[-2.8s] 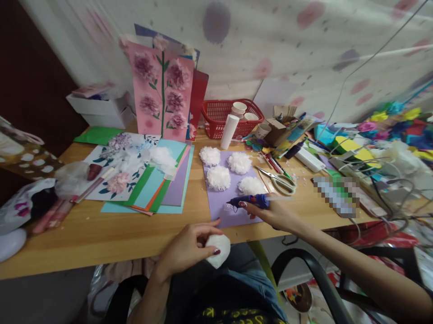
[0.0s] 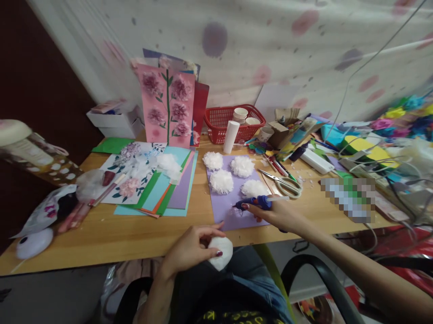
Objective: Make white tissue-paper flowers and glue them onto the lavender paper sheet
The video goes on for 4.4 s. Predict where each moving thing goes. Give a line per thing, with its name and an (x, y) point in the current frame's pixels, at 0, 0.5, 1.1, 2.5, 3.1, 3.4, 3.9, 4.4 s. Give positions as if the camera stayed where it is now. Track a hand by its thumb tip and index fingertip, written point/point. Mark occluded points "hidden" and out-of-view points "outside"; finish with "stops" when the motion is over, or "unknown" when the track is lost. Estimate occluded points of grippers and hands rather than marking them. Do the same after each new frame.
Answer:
right hand: (244, 204)/(258, 221) (247, 208)/(264, 226) (241, 210)/(258, 227) (243, 200)/(258, 214) (237, 202)/(250, 214) (239, 206)/(251, 216) (239, 208)/(250, 217) (242, 210)/(256, 224)

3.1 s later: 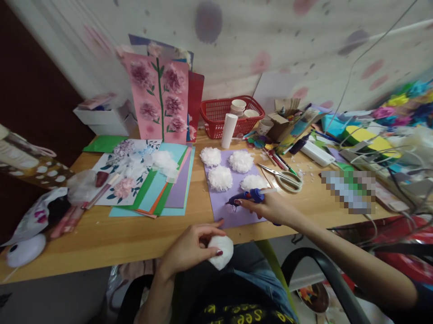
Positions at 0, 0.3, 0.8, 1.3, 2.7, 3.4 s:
blue hot glue gun: (252, 197) (252, 199) (251, 201) (257, 204) (267, 201) (260, 202)
right hand: (237, 200)/(250, 211) (238, 204)/(251, 213) (238, 205)/(250, 215) (242, 208)/(257, 221) (252, 203)/(259, 213) (242, 206)/(253, 219)

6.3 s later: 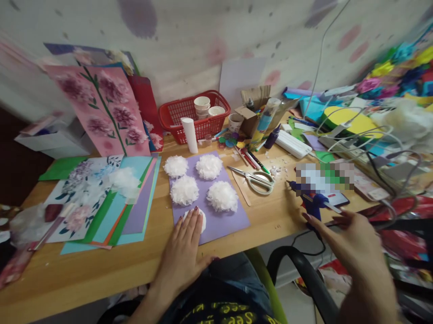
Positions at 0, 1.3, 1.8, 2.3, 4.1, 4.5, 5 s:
left hand: (214, 253)/(203, 214) (209, 243)/(202, 216) (207, 243)/(202, 216) (208, 244)/(202, 216) (211, 111)/(245, 123) (228, 115)/(271, 124) (200, 152)/(209, 151)

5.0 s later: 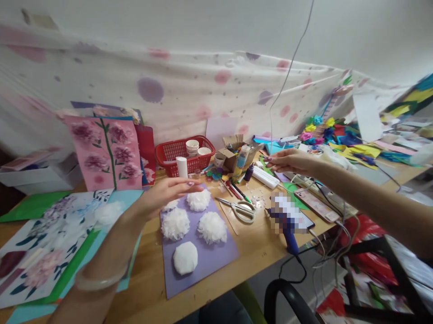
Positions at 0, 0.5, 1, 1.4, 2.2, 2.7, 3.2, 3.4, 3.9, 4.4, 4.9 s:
left hand: (197, 185)/(202, 184) (192, 223)/(195, 214) (254, 186)/(252, 180) (246, 178)/(245, 178) (240, 171)/(242, 171) (246, 183)/(237, 173) (226, 162)/(235, 174) (228, 167)/(240, 179) (222, 162)/(241, 174) (218, 185)/(222, 183) (143, 213)/(148, 207)
right hand: (263, 158)/(262, 162) (258, 174)/(266, 177) (254, 154)/(246, 177) (263, 162)/(259, 160) unknown

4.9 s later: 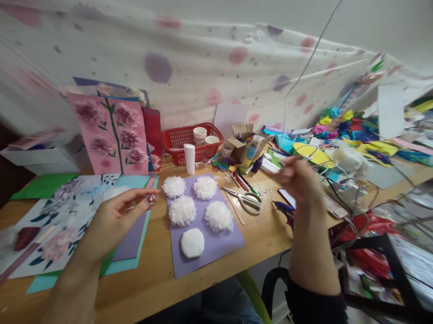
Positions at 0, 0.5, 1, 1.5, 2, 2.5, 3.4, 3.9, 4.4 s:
left hand: (154, 199)/(158, 193) (166, 212)/(164, 200) (189, 245)/(196, 234) (192, 269)/(199, 248) (197, 267)/(189, 237) (110, 253)/(132, 231) (114, 252)/(143, 246) (95, 255)/(68, 287) (118, 273)/(130, 275)

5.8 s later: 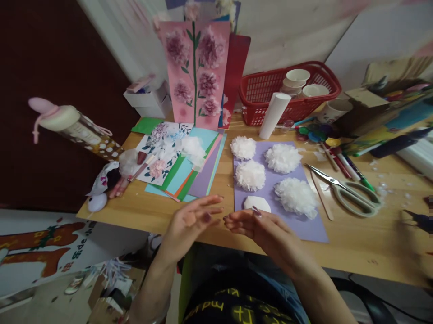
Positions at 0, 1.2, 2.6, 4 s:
left hand: (216, 211)/(219, 197) (162, 225)/(154, 222) unknown
right hand: (253, 212)/(233, 218) (214, 219)/(218, 192) (225, 258)/(225, 258) (268, 208)/(261, 212)

